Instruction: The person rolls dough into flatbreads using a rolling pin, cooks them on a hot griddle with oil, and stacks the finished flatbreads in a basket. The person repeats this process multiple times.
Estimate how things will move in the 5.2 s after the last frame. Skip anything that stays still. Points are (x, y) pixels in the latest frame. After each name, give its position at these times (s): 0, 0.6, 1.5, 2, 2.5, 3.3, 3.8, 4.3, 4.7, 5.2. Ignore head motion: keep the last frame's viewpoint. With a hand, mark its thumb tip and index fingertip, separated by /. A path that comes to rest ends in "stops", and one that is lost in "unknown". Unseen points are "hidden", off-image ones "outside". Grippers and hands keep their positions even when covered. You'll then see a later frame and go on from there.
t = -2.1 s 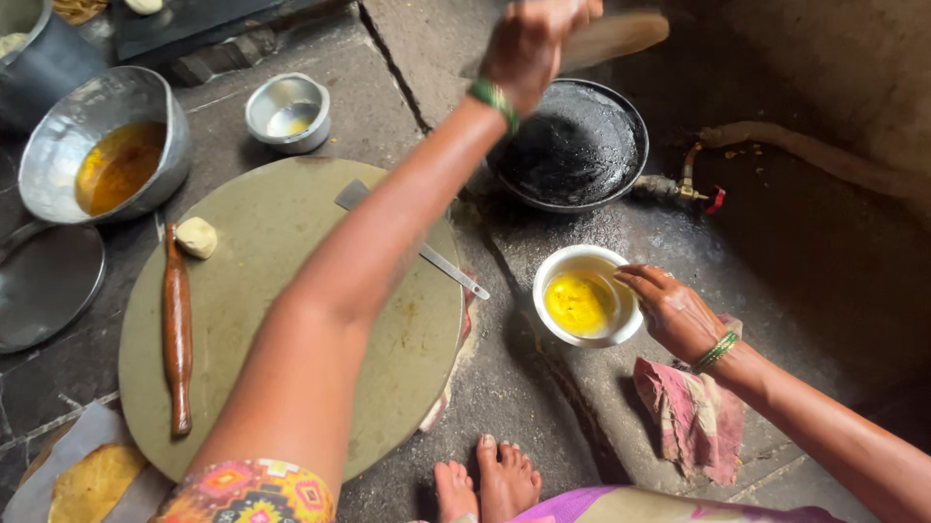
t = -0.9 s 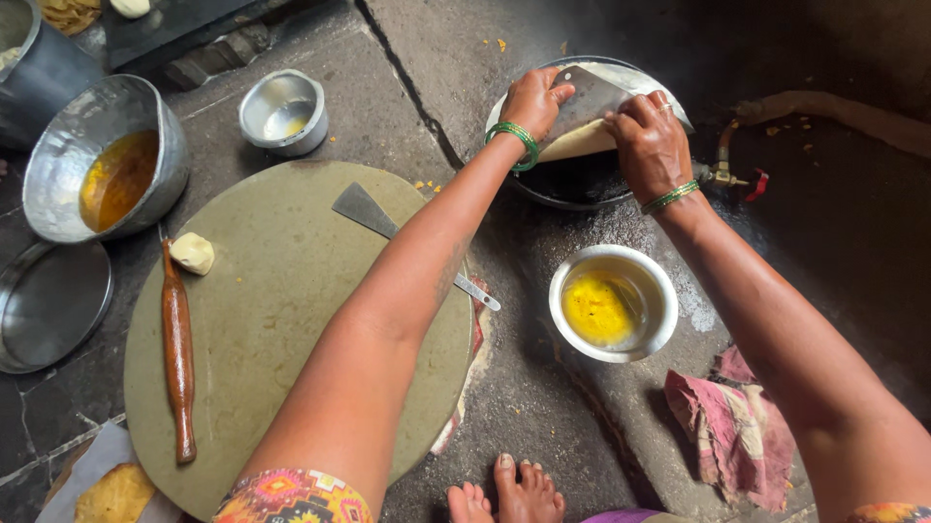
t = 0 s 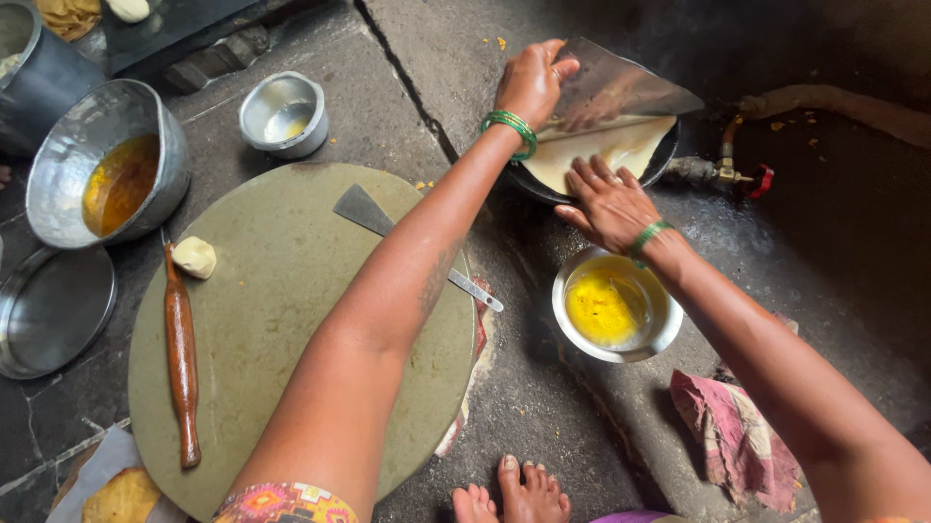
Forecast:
teardrop-shaped metal sheet: (611, 90) (607, 50) (409, 199) (293, 286) (283, 418) stops
large thin flatbread: (599, 150) (585, 130) (579, 128) (570, 181) stops
small piece of dough: (193, 257) (193, 257) (193, 257) (193, 257) (193, 257) (193, 257) (193, 257) (240, 264) (217, 355) outside
left hand: (574, 63)/(559, 41) (562, 12)/(541, 8) unknown
right hand: (561, 210)/(570, 169) (529, 189)/(544, 145) (577, 131)/(604, 89) (595, 331)/(595, 280) (623, 314)/(611, 291) (369, 375)/(359, 339) (356, 397)/(363, 339) (288, 255)/(269, 230) (275, 320)/(274, 302) (175, 478)/(175, 434)

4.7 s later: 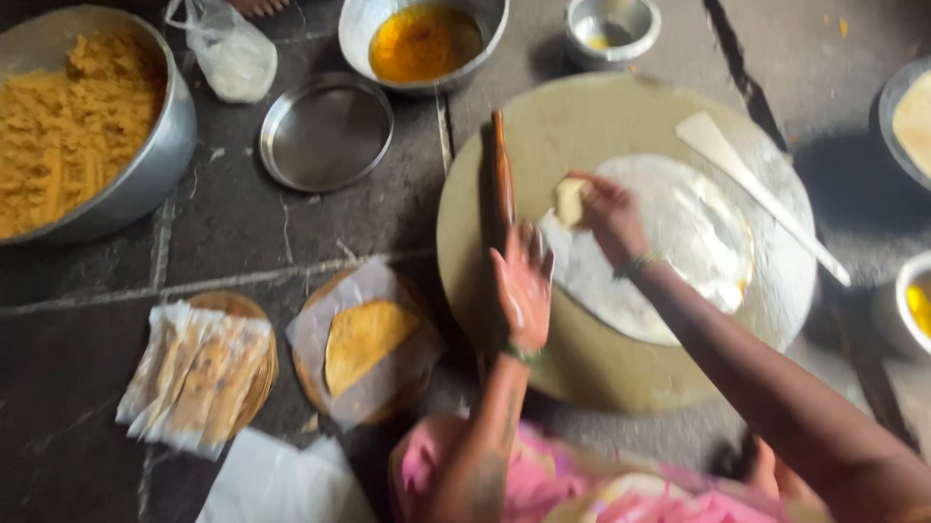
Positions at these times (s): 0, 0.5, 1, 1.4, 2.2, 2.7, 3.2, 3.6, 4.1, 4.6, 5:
small piece of dough: (572, 202) (610, 306) (594, 338) (599, 352) (613, 274) (607, 276) (606, 267) (606, 286) (606, 301) (600, 313) (610, 308)
wooden rolling pin: (503, 196) (503, 196) (503, 196) (503, 196) (503, 196) (484, 224) (602, 240) (619, 306) (612, 302) (600, 287) (636, 316)
left hand: (500, 250)/(519, 219) (493, 276)/(541, 238) (549, 282)/(599, 239) (554, 273)/(606, 245) (463, 293)/(434, 269) (488, 278)/(464, 269) (581, 222)/(554, 167) (577, 303)/(565, 248) (569, 297)/(554, 245) (562, 255)/(548, 216) (613, 350)/(591, 290)
right hand: (576, 198)/(565, 182) (611, 288)/(579, 252) (632, 374)/(626, 281) (653, 385)/(626, 289) (605, 300)/(597, 259) (593, 304)/(592, 254) (638, 216)/(647, 180) (644, 315)/(657, 261) (634, 304)/(650, 250) (652, 253)/(653, 216) (690, 323)/(688, 274)

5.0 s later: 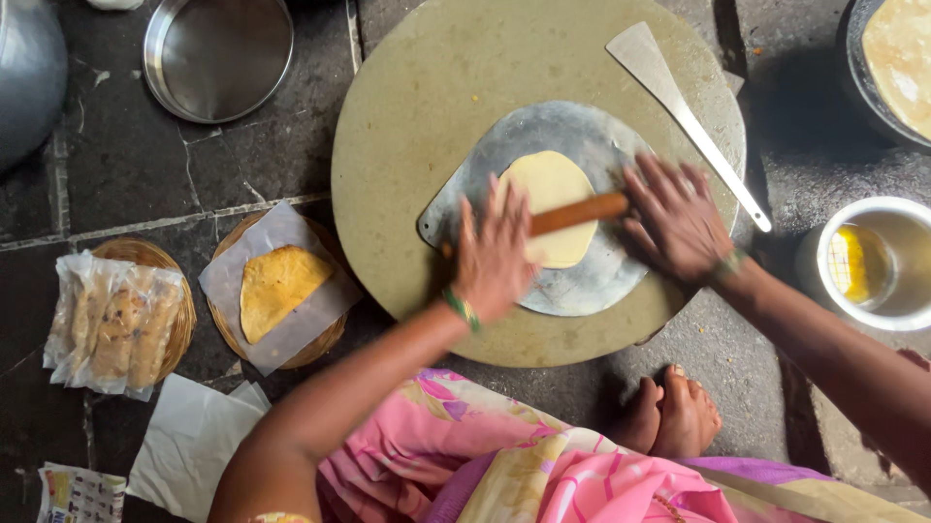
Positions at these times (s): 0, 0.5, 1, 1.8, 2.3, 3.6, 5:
teardrop-shaped metal sheet: (545, 208) (545, 208) (545, 208) (583, 184) (551, 201) stops
small piece of dough: (545, 209) (545, 211) (550, 205) (564, 177) (546, 188) (541, 201) (560, 217)
wooden rolling pin: (564, 216) (539, 165) (541, 266) (524, 321) (531, 169) (551, 208) (537, 181)
left hand: (545, 253)/(522, 190) (494, 124)/(471, 80) (491, 301)/(482, 248) (481, 282)/(480, 266) (498, 134)/(480, 89) (534, 252)/(508, 187) (474, 174)/(478, 132)
right hand: (628, 222)/(630, 167) (594, 115)/(611, 65) (597, 293)/(596, 239) (668, 100)/(665, 122) (577, 112)/(584, 75) (636, 201)/(652, 144) (620, 171)/(612, 134)

